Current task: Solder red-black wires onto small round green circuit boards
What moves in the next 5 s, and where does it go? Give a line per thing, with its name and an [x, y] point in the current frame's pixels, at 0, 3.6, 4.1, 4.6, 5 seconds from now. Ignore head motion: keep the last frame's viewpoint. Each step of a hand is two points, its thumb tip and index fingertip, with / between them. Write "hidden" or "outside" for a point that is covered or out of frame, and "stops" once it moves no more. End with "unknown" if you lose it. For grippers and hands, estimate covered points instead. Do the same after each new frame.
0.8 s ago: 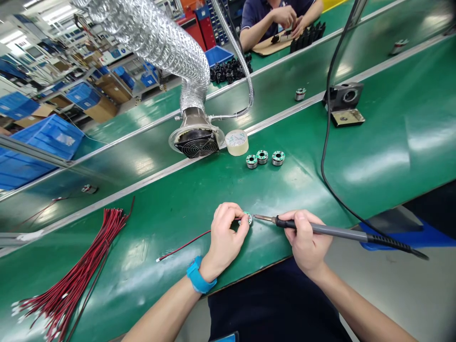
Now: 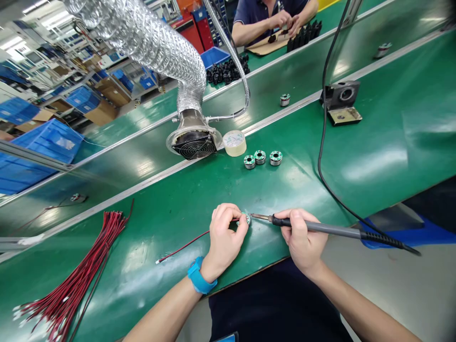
soldering iron: [319, 227] hidden [254, 108] [284, 133] [302, 139]
round green circuit board: [246, 219] hidden hidden [113, 161] [113, 161]
red-black wire with white plug: [185, 246] hidden hidden hidden [14, 219]

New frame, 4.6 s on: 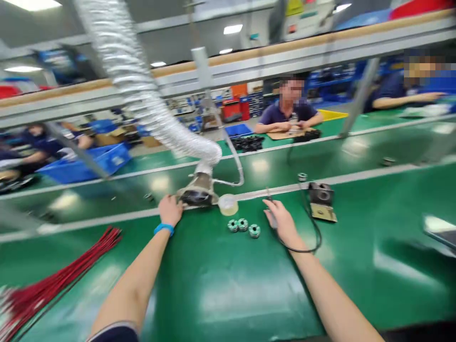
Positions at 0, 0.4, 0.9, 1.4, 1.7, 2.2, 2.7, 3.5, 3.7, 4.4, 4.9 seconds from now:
soldering iron: [272, 213] [283, 226] [280, 211] [282, 179] [280, 187] [286, 221] [284, 233] [287, 232] [288, 231] [275, 274] [214, 266]
round green circuit board: [302, 177] [302, 177] [302, 177] hidden hidden hidden hidden hidden hidden [293, 265] [237, 269]
red-black wire with white plug: hidden hidden hidden hidden hidden hidden [126, 261] [119, 263] [120, 264] [144, 268] [146, 265]
right hand: [269, 210]/[264, 201] [268, 221]/[267, 209] [272, 204]/[269, 196] [278, 180]/[278, 172] [275, 185]/[275, 175] [278, 221]/[278, 208] [277, 231]/[275, 219] [279, 231]/[279, 218] [279, 231]/[280, 218] [267, 266]/[263, 249] [206, 270]/[203, 249]

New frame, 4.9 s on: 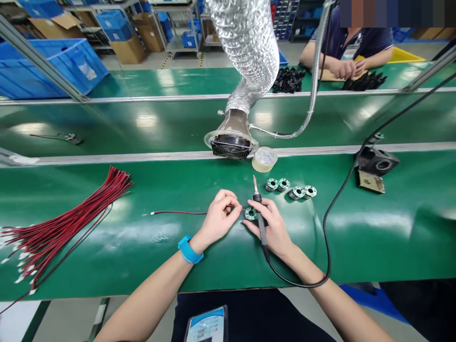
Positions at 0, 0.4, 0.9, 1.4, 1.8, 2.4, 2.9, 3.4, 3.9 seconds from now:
soldering iron: [260, 219] [259, 219] [278, 226] [307, 238] [302, 236] [306, 235] [303, 236] [306, 237] [302, 234]
red-black wire with white plug: [182, 213] [188, 209] [192, 210] [195, 210] [191, 210] [193, 209] [195, 209] [196, 207] [198, 206]
right hand: [247, 220]/[247, 201] [248, 220]/[246, 202] [265, 217]/[263, 204] [285, 225]/[274, 223] [283, 224]/[271, 223] [288, 224]/[276, 222] [284, 224]/[272, 223] [286, 224]/[274, 220] [282, 222]/[271, 220]

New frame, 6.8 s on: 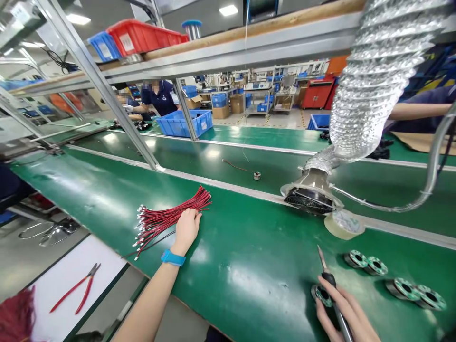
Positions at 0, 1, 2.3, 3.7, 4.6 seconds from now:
soldering iron: [336, 304] outside outside outside outside
round green circuit board: [322, 294] [349, 294] [337, 290] [333, 291] [331, 291]
red-black wire with white plug: [162, 239] [257, 277] [265, 253] [271, 248] [272, 248]
left hand: [198, 215]/[197, 219] [334, 304]/[331, 307] [319, 285]/[321, 290] stops
right hand: [318, 307]/[319, 277] [347, 310]/[357, 298] outside/[377, 333] [385, 336]/[369, 324] [389, 338]/[371, 325]

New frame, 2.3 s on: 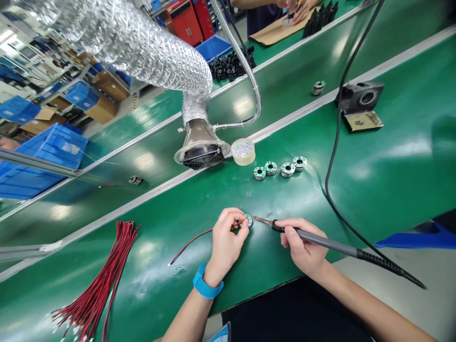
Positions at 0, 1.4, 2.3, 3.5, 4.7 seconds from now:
soldering iron: [317, 239] [311, 236] [314, 236] [313, 169] [245, 121]
red-black wire with white plug: [192, 240] [196, 233] [198, 231] [189, 234] [188, 242]
right hand: [285, 226]/[277, 225] [279, 224]/[270, 225] [281, 223]/[272, 224] [300, 156]/[289, 147] [235, 124]/[235, 116]

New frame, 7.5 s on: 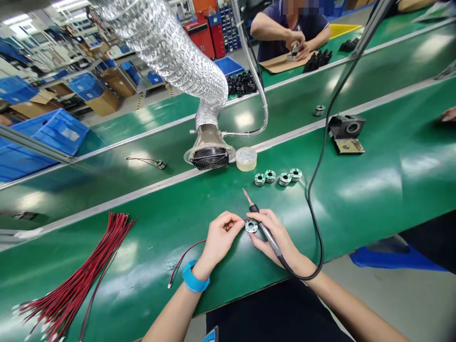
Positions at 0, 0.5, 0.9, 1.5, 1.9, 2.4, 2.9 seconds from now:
soldering iron: [265, 231] [264, 230] [260, 228] [308, 237] [308, 238] [311, 240] [305, 239]
red-black wire with white plug: [187, 251] [186, 250] [187, 247] [192, 241] [195, 240] stops
right hand: [253, 233]/[246, 216] [248, 233]/[246, 211] [245, 232]/[241, 211] [278, 221]/[269, 219] [279, 224]/[269, 229] [284, 223]/[272, 228] [277, 224]/[266, 227]

